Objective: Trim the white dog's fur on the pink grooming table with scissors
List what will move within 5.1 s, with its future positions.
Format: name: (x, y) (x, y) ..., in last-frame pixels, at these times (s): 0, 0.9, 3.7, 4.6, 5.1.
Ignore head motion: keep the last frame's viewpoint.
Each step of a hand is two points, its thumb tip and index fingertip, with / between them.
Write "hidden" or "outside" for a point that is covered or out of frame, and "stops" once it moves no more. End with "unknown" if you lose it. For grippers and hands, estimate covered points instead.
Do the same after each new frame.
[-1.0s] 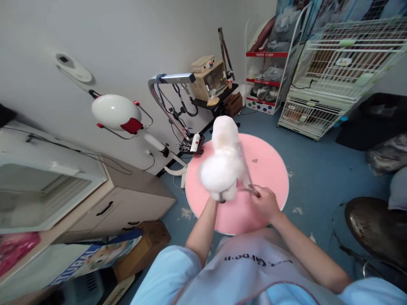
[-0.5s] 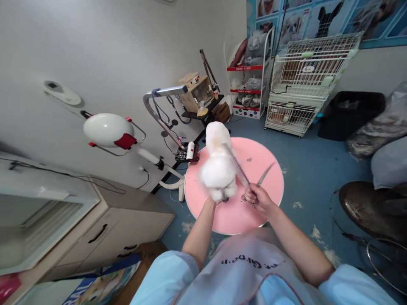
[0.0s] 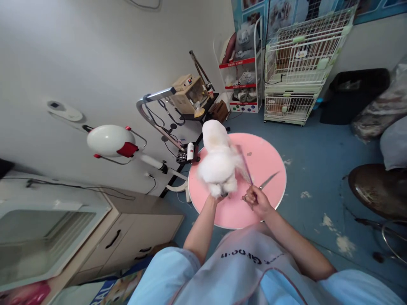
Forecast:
purple metal grooming comb: (245, 167) (263, 187) (278, 189) stops
curved steel scissors: (262, 185) (262, 185) (236, 197) (241, 194) (248, 201)
left hand: (218, 178)/(222, 181) (206, 171)/(217, 172) unknown
right hand: (252, 183)/(256, 194) (261, 201)/(260, 203) (218, 213)/(220, 204) (216, 209)/(219, 200) (243, 201)/(246, 203)

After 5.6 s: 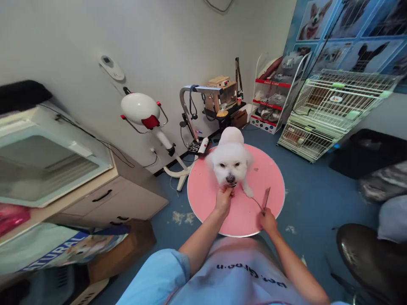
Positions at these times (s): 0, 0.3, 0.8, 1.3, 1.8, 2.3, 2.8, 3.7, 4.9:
purple metal grooming comb: (265, 200) (245, 191) (222, 201) (251, 208) (249, 218) stops
curved steel scissors: (259, 208) (245, 228) (233, 239) (250, 234) (268, 200) (231, 217) (234, 218) (233, 210) (263, 205)
small fluffy white dog: (230, 158) (230, 158) (230, 161) (228, 162) (224, 163) (219, 170) (221, 169) (221, 166) (225, 162)
right hand: (262, 213)/(263, 210) (251, 213)/(248, 205) (238, 222)/(231, 220) (249, 220)/(245, 225) (259, 206)/(264, 215) (247, 227)/(238, 238) (245, 235)/(235, 231) (240, 232)/(233, 223) (254, 212)/(254, 215)

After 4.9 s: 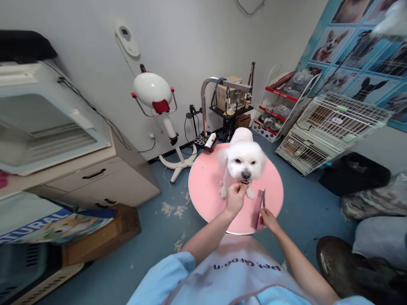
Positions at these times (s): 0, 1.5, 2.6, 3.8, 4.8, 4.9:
purple metal grooming comb: (258, 209) (258, 209) (258, 209) (260, 201) (239, 216) (239, 216)
curved steel scissors: (263, 206) (239, 188) hidden (270, 226) (279, 219) (280, 218)
left hand: (247, 182)/(245, 192) (247, 190)/(248, 195) (243, 191)/(248, 196) unknown
right hand: (254, 211)/(253, 214) (246, 213)/(248, 205) (257, 216)/(254, 212) (271, 205)/(264, 203) (311, 245)/(290, 234) (305, 241)/(288, 230)

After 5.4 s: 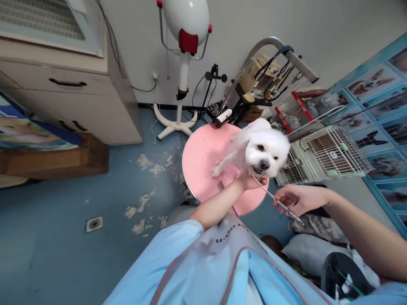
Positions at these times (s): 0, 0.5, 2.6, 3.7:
purple metal grooming comb: (228, 199) (228, 199) (228, 199) (263, 184)
curved steel scissors: (275, 199) (271, 198) (247, 195) (260, 195)
small fluffy white dog: (259, 148) (261, 148) (255, 148) (250, 151)
left hand: (253, 162)/(261, 171) (255, 159)/(264, 169) (242, 167)/(242, 173) (237, 185)/(230, 183)
right hand: (291, 221)/(278, 213) (284, 218)/(274, 210) (259, 210)/(252, 206) (252, 196)/(248, 192)

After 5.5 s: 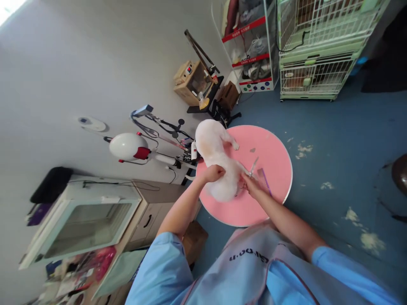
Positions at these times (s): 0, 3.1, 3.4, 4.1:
curved steel scissors: (252, 170) (233, 212) (232, 210) (224, 215)
small fluffy white dog: (218, 159) (223, 163) stops
left hand: (222, 174)/(222, 178) (233, 190)/(231, 185) stops
right hand: (241, 173)/(242, 178) (225, 210)/(225, 214) (222, 214)/(223, 212) (215, 225)/(214, 216)

